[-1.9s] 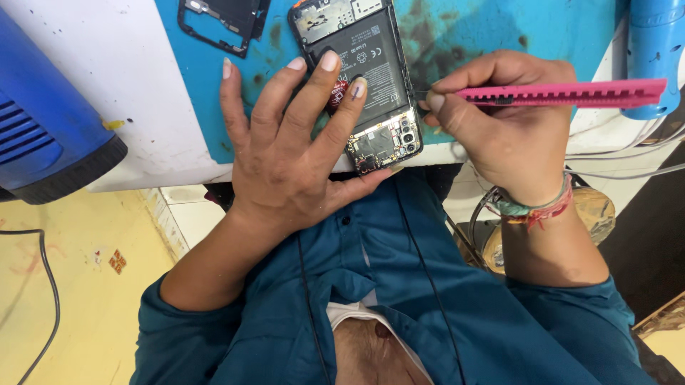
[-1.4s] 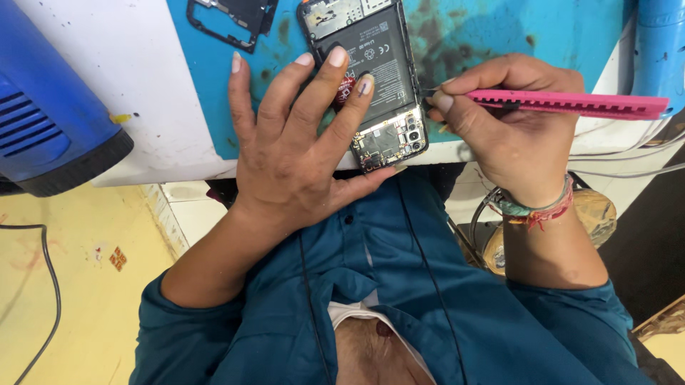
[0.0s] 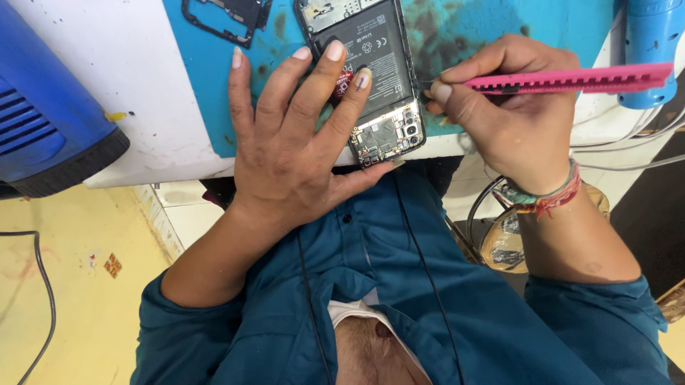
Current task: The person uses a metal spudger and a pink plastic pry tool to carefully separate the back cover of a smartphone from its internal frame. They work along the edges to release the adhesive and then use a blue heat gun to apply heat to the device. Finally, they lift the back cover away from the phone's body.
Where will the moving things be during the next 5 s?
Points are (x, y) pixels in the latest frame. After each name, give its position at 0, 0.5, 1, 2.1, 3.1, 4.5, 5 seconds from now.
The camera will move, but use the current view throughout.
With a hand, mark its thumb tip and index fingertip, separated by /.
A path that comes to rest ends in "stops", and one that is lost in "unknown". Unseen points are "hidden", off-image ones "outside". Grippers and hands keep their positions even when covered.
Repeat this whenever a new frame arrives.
opened smartphone: (362, 71) (369, 69) (367, 64) (367, 69) (363, 68) (372, 61) (368, 57)
pink utility knife: (551, 81) (527, 136) (551, 44) (544, 83) (448, 98) (598, 20) (684, 47)
right hand: (442, 79)/(452, 79) (442, 92)/(453, 96) (453, 74)/(453, 66) (448, 81)/(454, 75) (438, 91)/(462, 74) (570, 40)/(547, 15) (640, 20)/(598, 23)

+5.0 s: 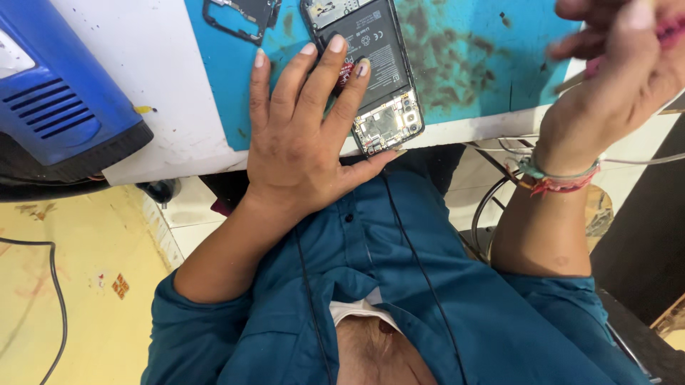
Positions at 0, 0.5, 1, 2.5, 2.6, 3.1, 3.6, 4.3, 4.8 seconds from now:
opened smartphone: (364, 60) (364, 58) (377, 59) (387, 41) (385, 41) (388, 41) (385, 38) (386, 63) (383, 66)
pink utility knife: (653, 41) (515, 106) (502, 115) (501, 151) (502, 152) (491, 157) (496, 148) (460, 10) (460, 10)
light blue rotary tool with metal tip: (629, 34) (629, 34) (629, 34) (629, 34) (629, 34) (629, 34) (629, 34) outside (546, 135)
left hand: (387, 149)/(356, 70) (388, 155)/(361, 62) (405, 150)/(346, 48) (367, 117)/(319, 52) (368, 118)/(319, 53) (364, 113)/(322, 55) (362, 109)/(323, 57) (400, 175)/(339, 125) (401, 172)/(394, 106)
right hand: (611, 18)/(573, 22) (460, 61)/(468, 46) (464, 60)/(468, 42) (428, 102)/(448, 98) (429, 102)/(450, 98) (421, 101)/(439, 98) (424, 92)/(444, 89) (650, 19)/outside (549, 142)/(552, 109)

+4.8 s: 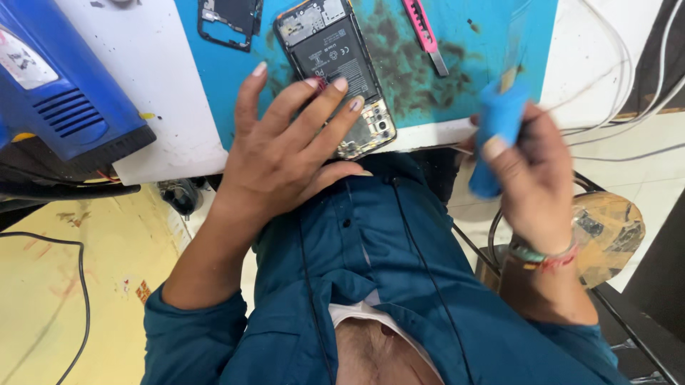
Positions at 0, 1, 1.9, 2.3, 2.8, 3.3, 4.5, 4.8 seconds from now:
opened smartphone: (336, 77) (322, 57) (319, 57) (321, 54) stops
light blue rotary tool with metal tip: (497, 137) (442, 160) (439, 156) (442, 150) stops
left hand: (362, 172)/(349, 112) (383, 149)/(361, 70) (384, 148)/(356, 66) (383, 152)/(355, 69) (384, 148)/(354, 67) (383, 145)/(355, 67) (380, 141)/(354, 66) (379, 141)/(352, 65)
right hand: (495, 143)/(501, 112) (415, 161)/(447, 129) (416, 157)/(440, 125) (415, 149)/(449, 123) (415, 152)/(444, 124) (412, 149)/(437, 119) (408, 148)/(434, 117) (410, 151)/(440, 126)

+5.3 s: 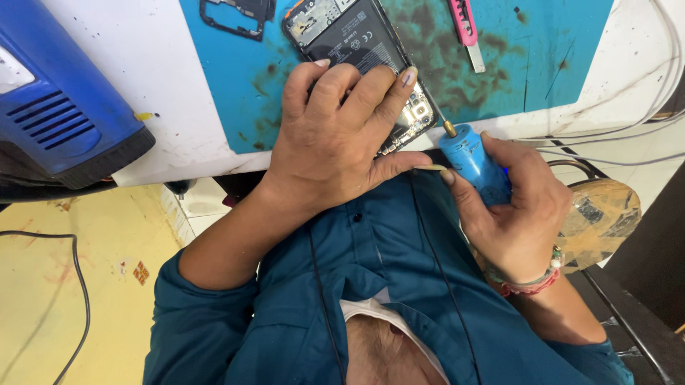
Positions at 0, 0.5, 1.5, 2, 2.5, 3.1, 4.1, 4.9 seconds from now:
light blue rotary tool with metal tip: (478, 168) (473, 163) (469, 152) (464, 144) (463, 141) (465, 141) (464, 133) (491, 115)
right hand: (449, 172)/(487, 147) (445, 167)/(484, 141) (440, 153)/(479, 122) (434, 148)/(472, 112) (430, 143)/(469, 110) (437, 148)/(476, 118) (435, 140)/(470, 109) (463, 125)/(506, 93)

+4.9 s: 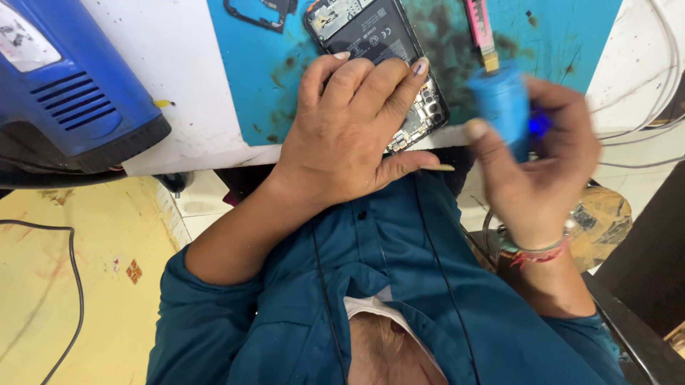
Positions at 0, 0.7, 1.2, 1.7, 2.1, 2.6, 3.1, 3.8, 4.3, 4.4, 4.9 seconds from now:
opened smartphone: (377, 61) (380, 73) (388, 75) (417, 59) (406, 48) (399, 41) stops
pink utility knife: (478, 18) (478, 18) (526, 4) (556, 116) (526, 133) (526, 130) (519, 129) (509, 139) (472, 153) (465, 155) (472, 159)
light blue rotary tool with metal tip: (505, 115) (667, 50) stops
left hand: (434, 162)/(409, 68) (407, 173)/(416, 102) (421, 171)/(338, 80) (389, 140)/(339, 48) (360, 127)/(318, 37) (352, 124)/(316, 27) (351, 113)/(316, 28) (351, 115)/(319, 27) (348, 108)/(324, 33) (348, 109)/(325, 42) (356, 109)/(320, 73)
right hand: (477, 125)/(522, 93) (566, 61)/(605, 39) (533, 44)/(559, 22) (508, 89)/(519, 80) (479, 82)/(493, 78) (473, 76)/(488, 71) (443, 92)/(460, 85) (440, 91)/(459, 88) (418, 90)/(428, 90) (414, 88)/(423, 91) (418, 101)/(431, 106)

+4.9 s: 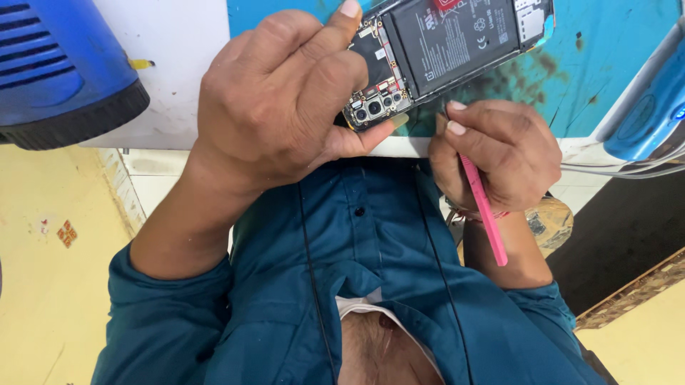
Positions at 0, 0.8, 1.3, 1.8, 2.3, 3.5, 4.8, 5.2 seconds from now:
opened smartphone: (443, 45) (453, 45) (452, 42) (454, 49) (456, 49) (459, 34) stops
pink utility knife: (478, 190) (471, 189) (461, 186) (477, 194) (475, 193) (455, 182) (500, 180) (486, 178)
left hand: (372, 116)/(344, 68) (374, 120)/(337, 79) (368, 118)/(328, 84) (372, 112)/(330, 86) (380, 113)/(330, 88) (389, 115)/(339, 81) (376, 109)/(333, 76) (382, 107)/(338, 71)
right hand: (438, 119)/(456, 130) (440, 110)/(455, 128) (449, 106)/(456, 120) (440, 127)/(456, 138) (435, 120)/(454, 132) (452, 102)/(451, 113) (458, 100)/(480, 118) (439, 97)/(461, 109)

